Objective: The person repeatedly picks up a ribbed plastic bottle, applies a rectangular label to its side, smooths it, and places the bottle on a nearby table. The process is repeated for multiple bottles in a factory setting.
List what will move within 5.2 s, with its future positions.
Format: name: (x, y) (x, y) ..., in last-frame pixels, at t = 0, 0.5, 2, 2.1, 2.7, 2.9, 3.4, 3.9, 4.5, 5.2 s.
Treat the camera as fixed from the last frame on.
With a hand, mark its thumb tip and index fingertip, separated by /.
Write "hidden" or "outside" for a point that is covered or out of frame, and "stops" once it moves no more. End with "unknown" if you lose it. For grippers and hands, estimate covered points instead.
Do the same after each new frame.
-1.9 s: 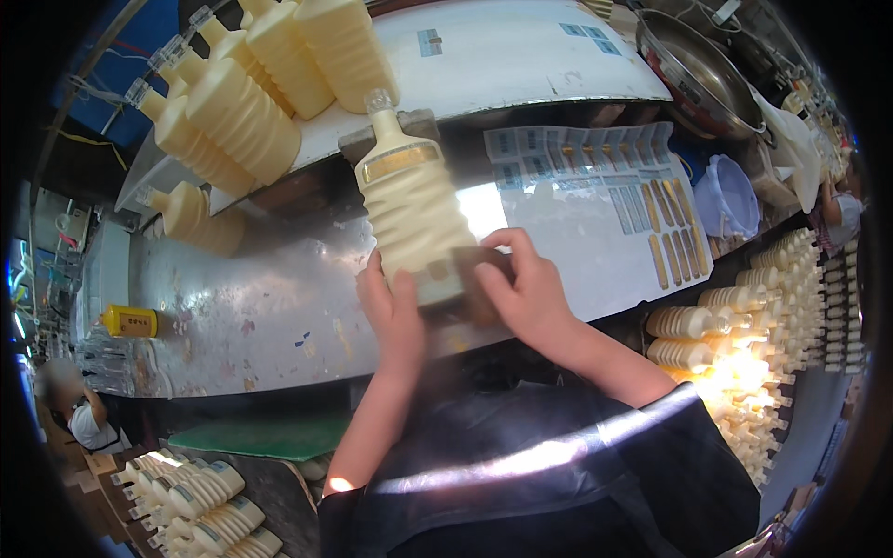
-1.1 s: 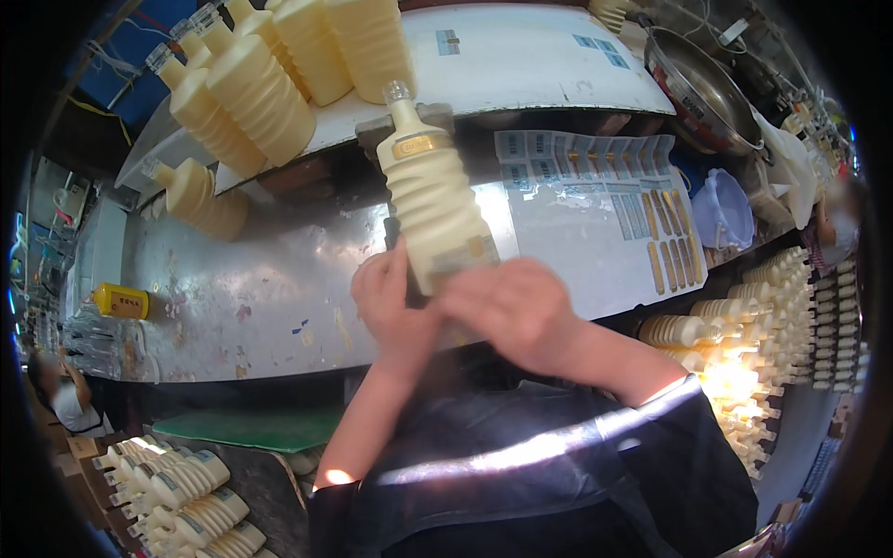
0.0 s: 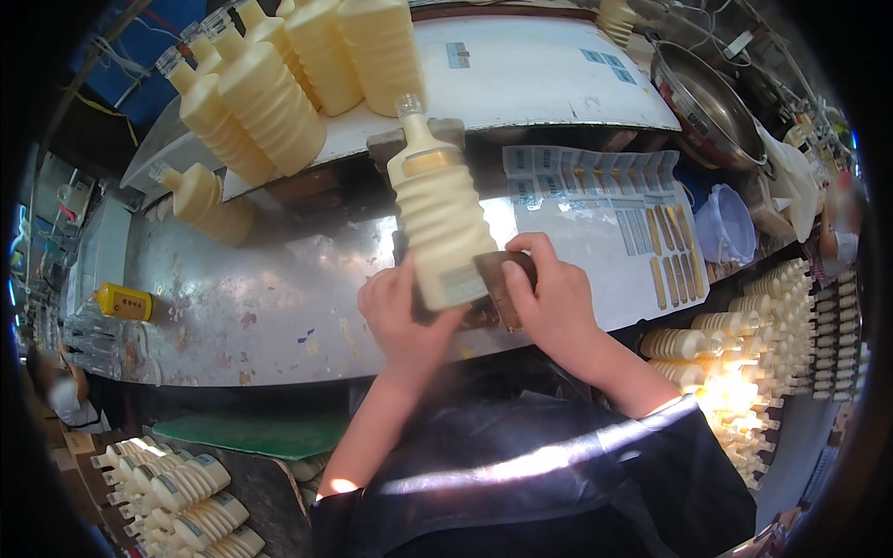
ribbed cream bottle with labels: (438, 216) (432, 219) (433, 218) (432, 217) (437, 215) (428, 214) (429, 217) (432, 226) (434, 227) (278, 469)
flat brown scraper: (500, 283) (511, 289) (484, 271) (477, 281) (477, 266) (476, 262) (490, 291) (434, 189) (487, 187) (498, 167)
left hand: (461, 304)/(413, 253) (404, 278)/(393, 254) (441, 302)/(395, 255) (440, 302)/(396, 255) (436, 294)/(407, 252) (442, 304)/(400, 258) (414, 278)/(389, 245) (387, 182)/(370, 167) (383, 155)/(390, 147) (256, 466)/(227, 466)
right hand: (510, 265)/(512, 250) (515, 269)/(521, 257) (495, 280)/(493, 262) (494, 295)/(490, 281) (462, 328)/(436, 310) (486, 269)/(484, 248) (494, 278)/(497, 258) (446, 175)/(449, 153) (490, 167)/(485, 151) (502, 139)/(488, 127)

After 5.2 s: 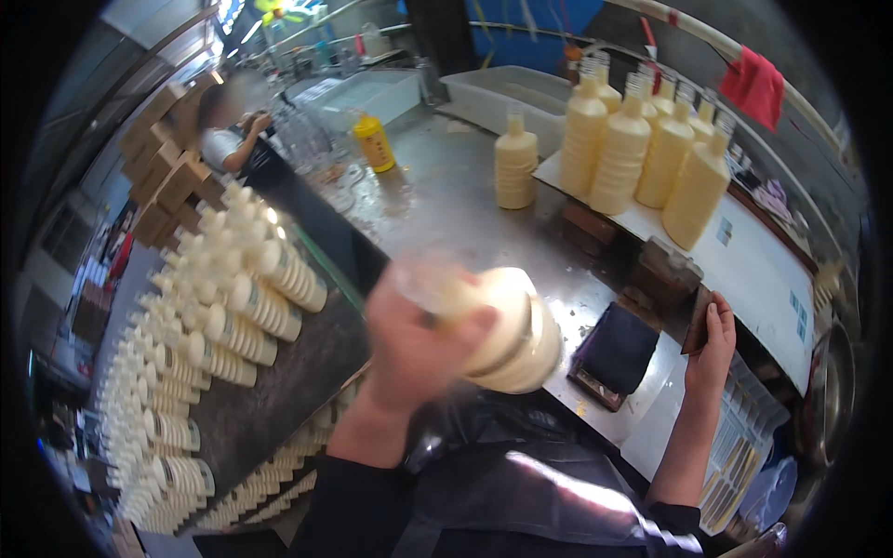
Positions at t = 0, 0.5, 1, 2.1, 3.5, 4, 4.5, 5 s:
ribbed cream bottle with labels: (500, 328) (216, 416) (204, 396) (215, 389) hidden hidden hidden hidden
ribbed cream bottle: (515, 167) (515, 167) (515, 167) (515, 167) (598, 277) (645, 311) (638, 316) (657, 320)
flat brown scraper: (696, 321) (670, 258) (648, 232) (652, 291) (624, 387) (627, 400) (658, 505) (633, 529)
left hand: (485, 312)/(466, 291) (171, 392)/(163, 397) (173, 377)/(165, 384) (175, 338)/(163, 341) (589, 250)/(595, 245) (636, 326)/(624, 275) (621, 315)/(613, 265) (626, 334)/(636, 283)
right hand: (713, 306)/(711, 292) (681, 242)/(675, 232) (650, 212)/(644, 205) (660, 272)/(655, 265) (634, 336)/(642, 321) (647, 346)/(662, 337) (680, 485)/(689, 477) (660, 511)/(676, 500)

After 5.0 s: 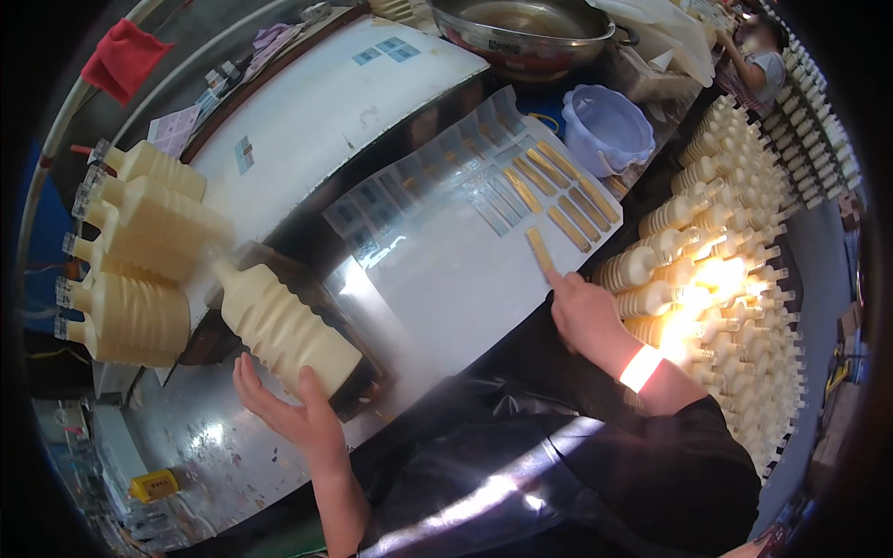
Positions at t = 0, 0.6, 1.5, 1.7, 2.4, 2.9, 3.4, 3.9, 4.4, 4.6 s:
flat brown scraper: (568, 339) (530, 374) (326, 313) (322, 312) (319, 315) (318, 316) (337, 306) (332, 307) (328, 310) (323, 315)
gold strip label: (540, 251) (459, 332) (235, 308) (234, 307) (236, 305) (235, 305) (242, 298) stops
left hand: (300, 374)/(244, 355) (426, 356)/(406, 335) (239, 318)/(230, 309) (240, 317)/(227, 310) (245, 320)/(228, 314) (245, 319)/(229, 313) (245, 318)/(228, 314) (243, 320)/(225, 313) (253, 306)/(240, 300) (251, 305)/(240, 299)
right hand: (558, 299)/(552, 277) (487, 336)/(469, 319) (268, 279)/(285, 282) (265, 276)/(285, 278) (266, 279)/(286, 279) (266, 279)/(285, 279) (275, 274)/(280, 268) (273, 280)/(279, 269) (267, 282)/(282, 271) (266, 285)/(282, 266)

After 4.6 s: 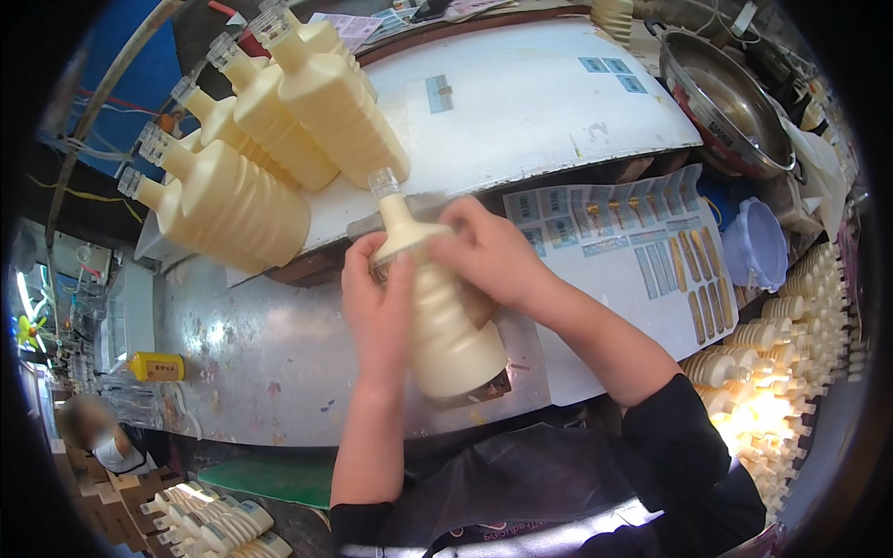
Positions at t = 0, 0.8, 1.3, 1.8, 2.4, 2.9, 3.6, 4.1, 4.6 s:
flat brown scraper: (479, 301) (483, 297) (492, 274) (463, 230) (485, 301) (480, 307) (492, 302) stops
left hand: (403, 256)/(384, 241) (402, 248)/(386, 237) (394, 247)/(383, 236) (382, 247)/(384, 237) (349, 265)/(397, 237) (377, 255)/(400, 241) (359, 261)/(392, 242) (408, 257)/(406, 246) (391, 248)/(405, 244)
right hand: (432, 243)/(450, 230) (435, 238)/(443, 232) (463, 207)/(454, 212) (466, 218)/(469, 189) (446, 234)/(454, 227) (427, 249)/(452, 231) (441, 242)/(454, 226) (443, 248)/(463, 231) (436, 250)/(461, 228)

